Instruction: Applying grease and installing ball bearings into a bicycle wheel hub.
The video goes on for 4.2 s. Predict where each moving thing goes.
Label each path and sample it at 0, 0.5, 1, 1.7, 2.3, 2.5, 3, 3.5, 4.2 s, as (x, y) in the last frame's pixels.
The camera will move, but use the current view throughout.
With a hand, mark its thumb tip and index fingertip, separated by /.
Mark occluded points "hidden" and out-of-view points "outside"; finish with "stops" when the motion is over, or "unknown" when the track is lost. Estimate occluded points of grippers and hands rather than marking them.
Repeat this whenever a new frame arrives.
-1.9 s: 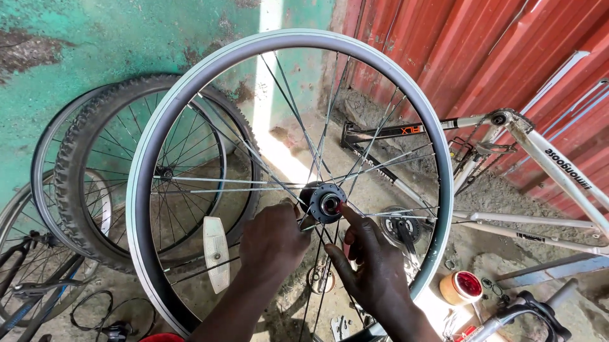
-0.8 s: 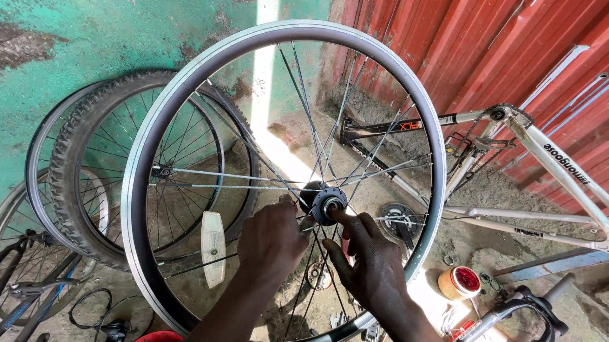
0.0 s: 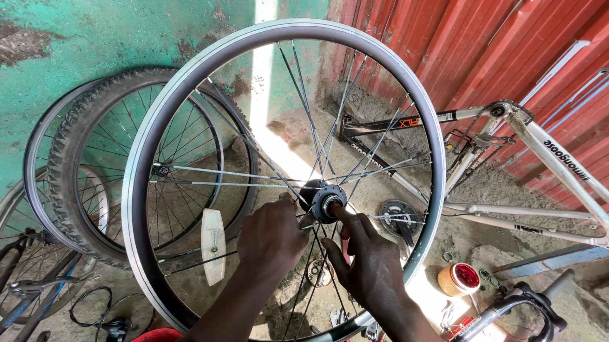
black tireless bicycle wheel with white reflector: (322, 201) (322, 203) (324, 204) (330, 224) (324, 202) (315, 197) (318, 203) (323, 208) (324, 214)
left hand: (287, 233)/(288, 225) (290, 232)/(288, 224) (292, 233)/(287, 221) (297, 226)/(293, 203) (332, 229)/(309, 213) (324, 213)/(302, 205) (322, 218)/(295, 206) (320, 228)/(301, 206) (318, 229)/(303, 212)
right hand: (326, 244)/(335, 209) (327, 245)/(336, 210) (331, 241)/(344, 216) (367, 225)/(384, 194) (353, 228)/(386, 204) (346, 235)/(375, 206) (331, 255)/(339, 209) (327, 254)/(331, 208) (331, 252)/(329, 218)

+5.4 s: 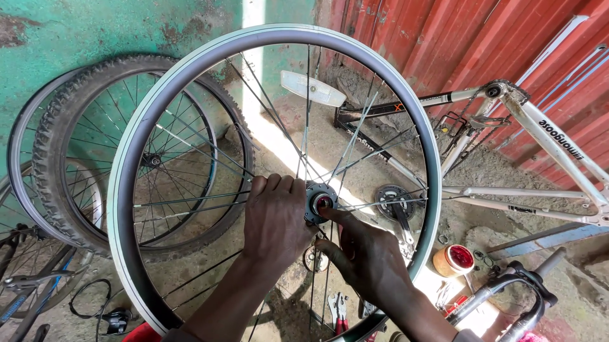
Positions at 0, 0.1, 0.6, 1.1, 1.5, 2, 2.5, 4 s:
black tireless bicycle wheel with white reflector: (319, 202) (319, 204) (317, 204) (317, 201) (320, 203) (323, 201) (346, 181) (320, 200)
left hand: (310, 219)/(297, 202) (310, 220)/(296, 201) (323, 219)/(293, 202) (312, 219)/(295, 198) (311, 220)/(298, 201) (311, 221)/(302, 192) (341, 217)/(330, 221) (323, 222)/(300, 213)
right hand: (318, 246)/(324, 212) (323, 242)/(329, 219) (315, 256)/(316, 222) (323, 244)/(359, 192) (319, 248)/(353, 190) (320, 234)/(354, 192) (339, 209)/(377, 192) (341, 225)/(339, 199)

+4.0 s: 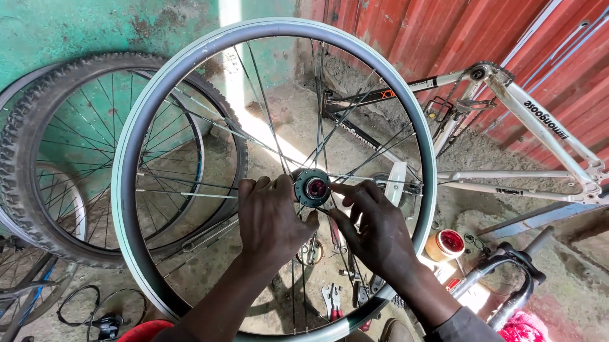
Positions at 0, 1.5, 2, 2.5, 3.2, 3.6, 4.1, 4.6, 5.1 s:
black tireless bicycle wheel with white reflector: (312, 187) hidden hidden (282, 205) (300, 184) stops
right hand: (334, 211)/(332, 185) (438, 251)/(436, 257) (430, 260)/(431, 252) (435, 240)/(445, 234) (312, 221)/(329, 181) (300, 227)/(314, 196) (311, 222)/(315, 193) (303, 231)/(307, 194) (301, 230)/(310, 202)

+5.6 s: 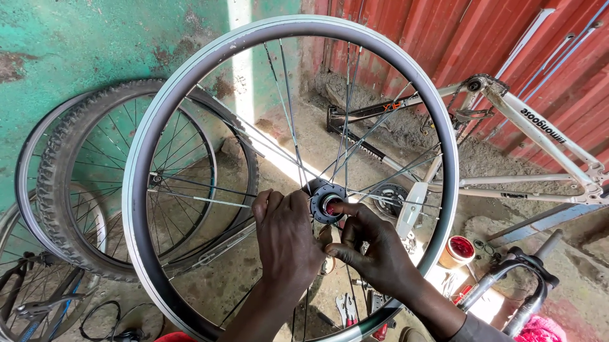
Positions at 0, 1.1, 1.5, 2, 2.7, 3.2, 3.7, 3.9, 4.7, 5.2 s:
black tireless bicycle wheel with white reflector: (326, 201) (320, 205) (313, 232) (315, 233) (314, 233) (314, 232) (316, 225) (315, 223) (312, 192) (322, 203)
left hand: (317, 228)/(310, 214) (314, 227)/(299, 209) (293, 242)/(297, 227) (292, 242)/(299, 227) (290, 241)/(298, 224) (290, 238)/(298, 223) (296, 240)/(297, 222) (300, 240)/(296, 221) (325, 217)/(299, 207) (332, 226)/(306, 215)
right hand: (327, 252)/(331, 209) (341, 249)/(342, 214) (334, 260)/(331, 231) (336, 264)/(329, 238) (328, 263)/(328, 232) (326, 267)/(325, 237) (325, 266)/(325, 232) (327, 265)/(327, 234) (326, 255)/(325, 196) (332, 225)/(345, 178)

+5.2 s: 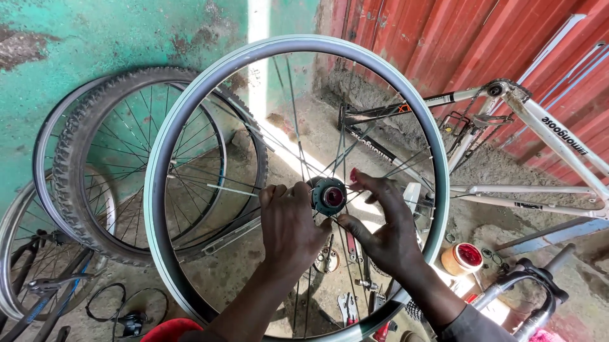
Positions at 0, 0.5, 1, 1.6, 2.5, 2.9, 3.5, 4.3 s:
black tireless bicycle wheel with white reflector: (327, 196) (323, 197) (320, 193) (320, 195) (320, 197) (322, 198) (317, 189) (321, 189)
left hand: (337, 219)/(311, 206) (335, 216)/(309, 207) (340, 211)/(301, 203) (337, 216)/(301, 206) (321, 218)/(301, 203) (324, 221)/(306, 207) (328, 208)/(298, 198) (335, 213)/(308, 199)
right hand: (336, 217)/(352, 172) (335, 225)/(327, 193) (338, 227)/(338, 185) (336, 229)/(345, 182) (330, 238)/(343, 181) (330, 239)/(348, 180) (342, 224)/(372, 174) (330, 229)/(335, 187)

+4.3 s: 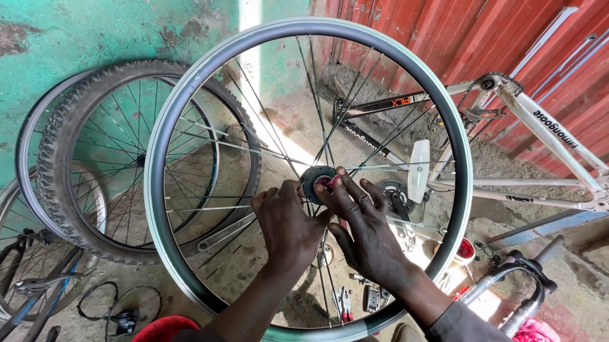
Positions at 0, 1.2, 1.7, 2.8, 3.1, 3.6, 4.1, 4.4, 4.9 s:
black tireless bicycle wheel with white reflector: (319, 184) (313, 190) (306, 208) (274, 190) (269, 187) (276, 186) (277, 188) (279, 188) (272, 214)
left hand: (333, 208)/(305, 194) (318, 222)/(293, 217) (314, 247)/(318, 238) (293, 209)/(281, 231) (292, 209)/(282, 225) (288, 215)/(287, 222) (297, 211)/(286, 223) (299, 208)/(289, 219) (287, 226)/(280, 239)
right hand: (327, 225)/(333, 182) (356, 204)/(378, 169) (362, 211)/(373, 180) (376, 189)/(417, 149) (376, 192)/(413, 152) (359, 202)/(392, 153) (319, 242)/(346, 179) (318, 240)/(343, 180) (330, 216)/(361, 162)

